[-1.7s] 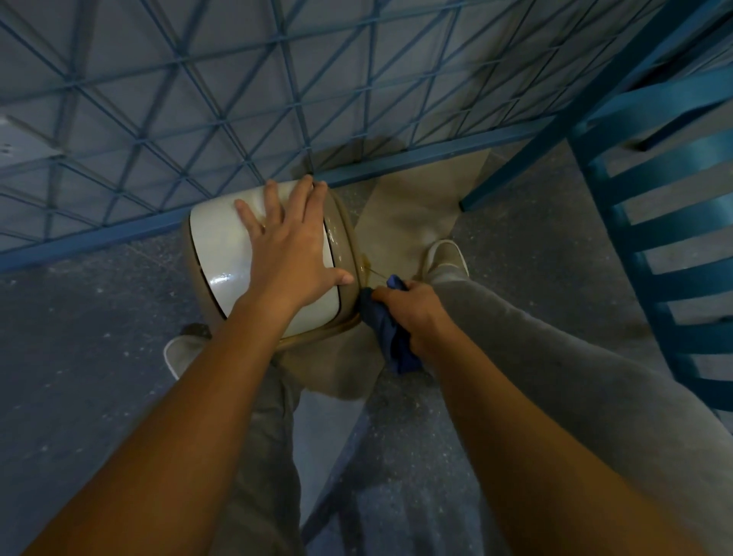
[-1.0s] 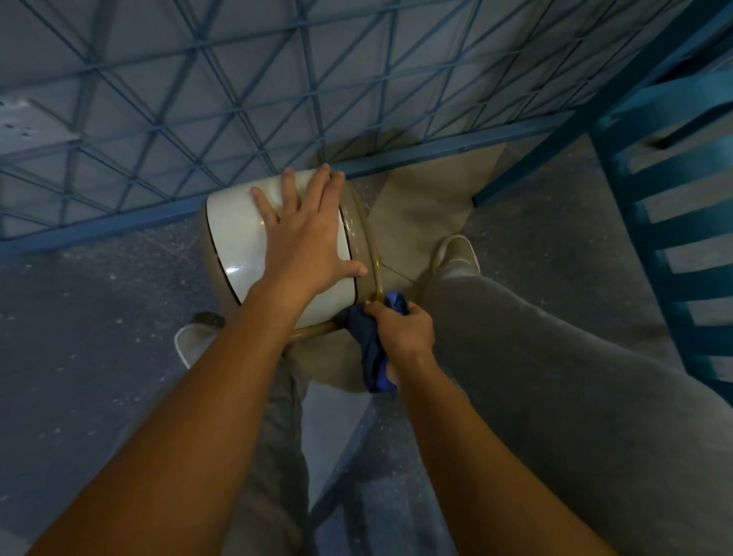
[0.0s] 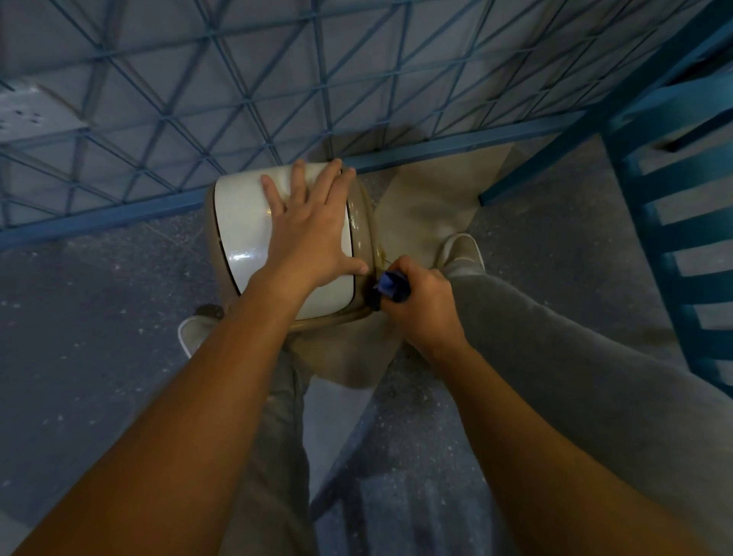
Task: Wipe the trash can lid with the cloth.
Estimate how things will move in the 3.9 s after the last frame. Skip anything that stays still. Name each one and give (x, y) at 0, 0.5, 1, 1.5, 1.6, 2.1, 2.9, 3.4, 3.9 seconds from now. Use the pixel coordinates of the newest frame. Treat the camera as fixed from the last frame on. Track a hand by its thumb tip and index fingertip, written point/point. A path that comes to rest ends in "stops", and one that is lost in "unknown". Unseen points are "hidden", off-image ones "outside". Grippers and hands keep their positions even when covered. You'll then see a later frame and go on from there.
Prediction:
brown trash can with white lid: (293, 245) (293, 245) (297, 249) (295, 247) (290, 246) (285, 245) (304, 266) (299, 266) (288, 248)
blue cloth: (389, 288) (408, 252) (392, 297) (382, 260) (379, 244) (373, 214) (410, 323) (395, 339) (388, 340)
left hand: (368, 260)/(348, 158) (363, 261)/(349, 158) (371, 235)/(363, 175) (368, 236)/(357, 168) (363, 233)/(348, 165) (358, 229)/(338, 157) (348, 303)/(395, 240) (351, 318)/(299, 210) (319, 317)/(255, 207)
right hand: (386, 291)/(391, 282) (403, 236)/(410, 226) (402, 265)/(385, 266) (377, 220)/(383, 217) (375, 206)/(382, 201) (366, 175)/(362, 179) (400, 276)/(401, 281) (399, 294)/(400, 306) (387, 291)/(373, 296)

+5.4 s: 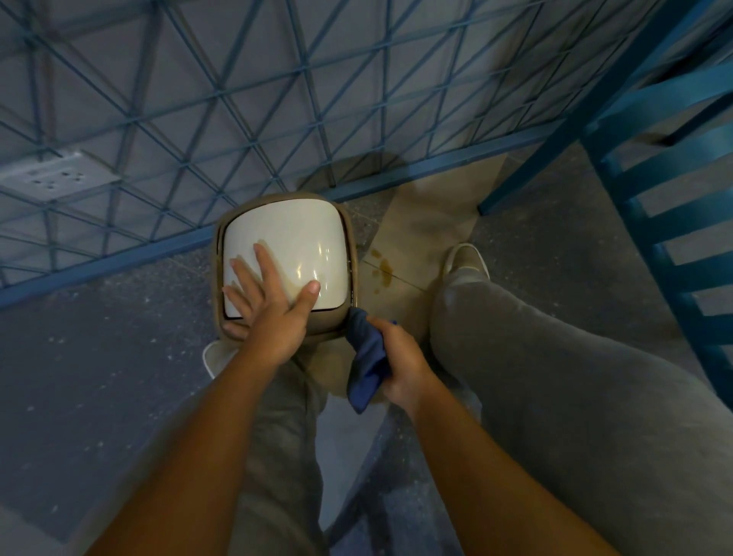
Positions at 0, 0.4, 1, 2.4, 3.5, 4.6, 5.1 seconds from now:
blue cloth: hidden hidden (361, 251) (370, 319) (364, 355) (381, 310) (377, 319)
left hand: (314, 278)/(255, 241) (318, 280)/(255, 241) (320, 281)/(257, 240) (323, 282)/(289, 237) (323, 282)/(289, 232) (323, 280)/(291, 232) (351, 280)/(296, 228)

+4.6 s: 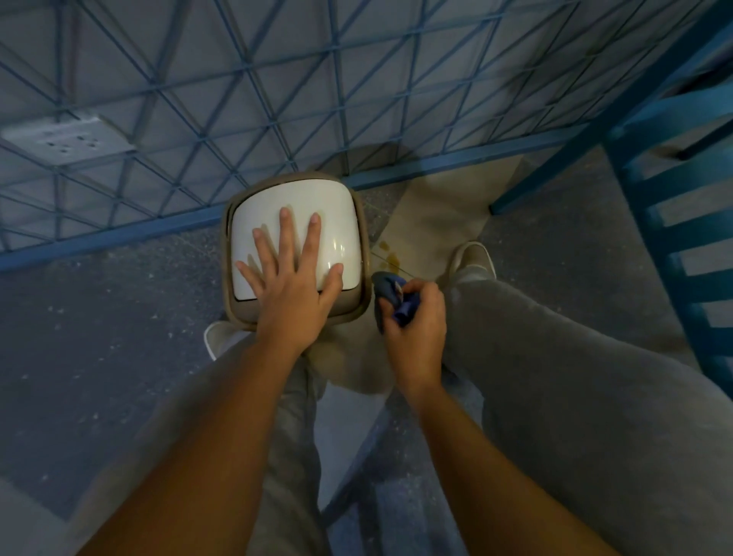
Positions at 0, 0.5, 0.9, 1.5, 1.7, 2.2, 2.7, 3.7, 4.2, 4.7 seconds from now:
blue cloth: (394, 299) (390, 308) (367, 333) (369, 234) (368, 246) (368, 256) (374, 219) (407, 289) (419, 266) (409, 275)
left hand: (340, 264)/(311, 213) (369, 266)/(316, 210) (350, 300)/(305, 224) (345, 299)/(301, 222) (346, 297)/(301, 221) (347, 298)/(303, 222) (346, 297)/(301, 221) (334, 303)/(297, 218) (261, 317)/(320, 252) (339, 276)/(336, 255)
right hand: (386, 301)/(399, 287) (405, 283)/(401, 284) (365, 311)/(367, 305) (363, 206)/(366, 205) (363, 220)/(366, 221) (369, 257)/(368, 244) (357, 212)/(368, 198) (390, 257)/(395, 260) (428, 231)/(415, 239) (415, 237)/(404, 249)

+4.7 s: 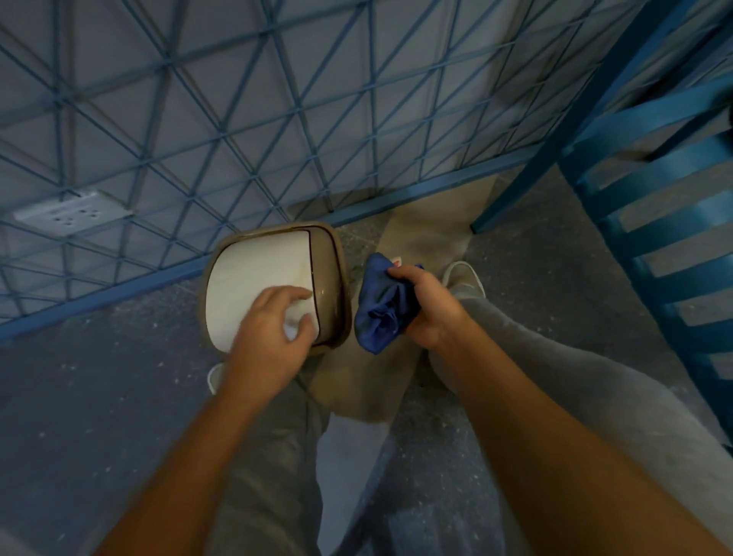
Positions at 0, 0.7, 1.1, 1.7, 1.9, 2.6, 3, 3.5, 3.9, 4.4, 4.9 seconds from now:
blue cloth: (384, 305) (355, 306) (344, 287) (378, 312) (371, 312) (377, 322) (369, 284) (373, 329) (365, 286) (355, 336) (332, 375)
left hand: (313, 315)/(312, 295) (343, 264)/(335, 261) (303, 259)/(324, 244) (393, 321)/(370, 286) (371, 290)/(367, 298) (327, 294)/(299, 251) stops
right hand: (386, 270)/(375, 282) (368, 281)/(354, 272) (375, 273)/(358, 289) (371, 269)/(372, 306) (365, 279)/(367, 269) (347, 286)/(347, 281) (341, 257)/(349, 258) (343, 297)/(347, 295) (334, 250)/(338, 252) (342, 300)/(343, 301) (327, 343)/(327, 340)

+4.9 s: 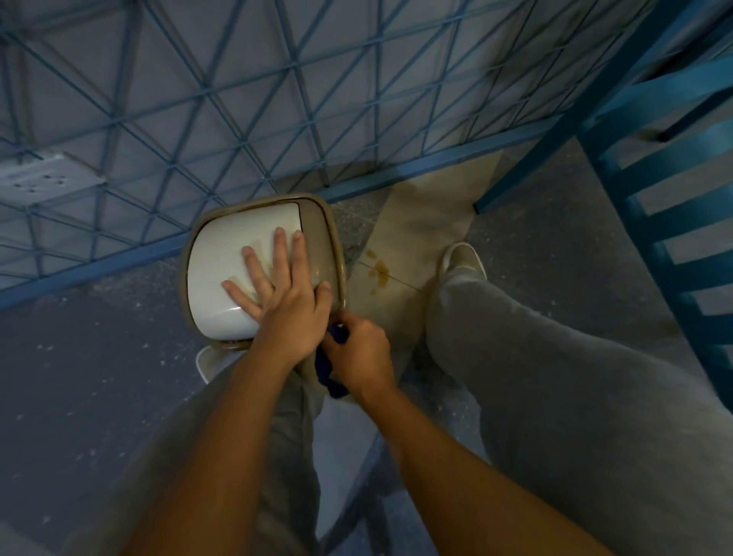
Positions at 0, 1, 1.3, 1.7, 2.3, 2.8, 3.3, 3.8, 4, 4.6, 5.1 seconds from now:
brown trash can with white lid: (262, 269) (242, 285) (244, 277) (243, 278) (241, 275) stops
blue cloth: (330, 362) (302, 357) (307, 348) (308, 349) (258, 353) (243, 350) (277, 347) (343, 338) (354, 335) (357, 327) (326, 337)
left hand: (321, 277)/(293, 226) (278, 342)/(261, 343) (284, 333)/(274, 333) (281, 338)/(268, 340) (234, 337)/(234, 338) (217, 330)/(202, 341) (244, 331)/(236, 343) (306, 326)/(304, 336) (318, 322)/(309, 334) (319, 322)/(312, 336) (287, 328)/(279, 341)
right hand: (325, 328)/(325, 325) (280, 292)/(252, 229) (302, 302)/(265, 246) (304, 303)/(268, 247) (301, 303)/(266, 247) (299, 304)/(265, 248) (299, 304)/(266, 247) (299, 302)/(264, 247) stops

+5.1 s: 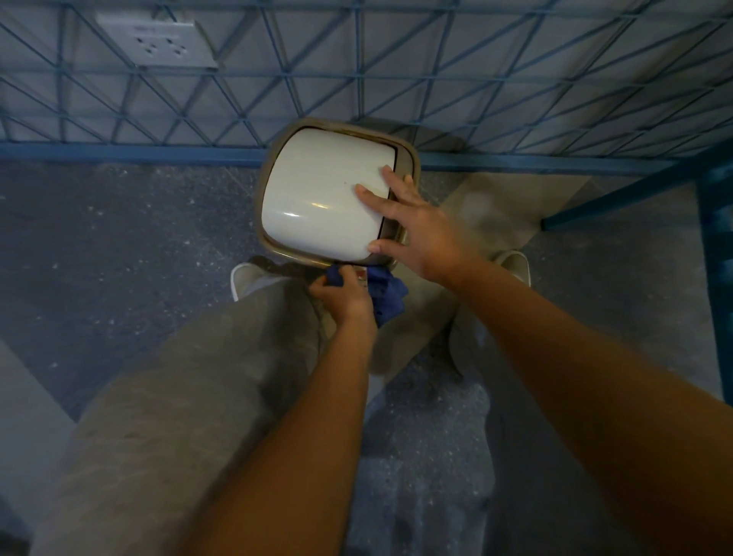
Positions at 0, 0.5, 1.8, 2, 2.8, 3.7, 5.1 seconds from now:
blue cloth: (377, 290) (409, 306) (421, 292) (416, 280) (412, 261) (412, 260) (420, 227)
left hand: (345, 268)/(330, 278) (387, 282)/(367, 284) (383, 234)/(386, 222) (388, 236)/(388, 164) (385, 251)/(399, 166) (385, 250)/(399, 165) (391, 246)/(395, 160)
right hand: (374, 245)/(359, 181) (370, 243)/(358, 179) (418, 265)/(436, 272) (415, 250)/(423, 253) (407, 222)/(403, 230) (397, 230)/(396, 232) (411, 193)/(413, 193)

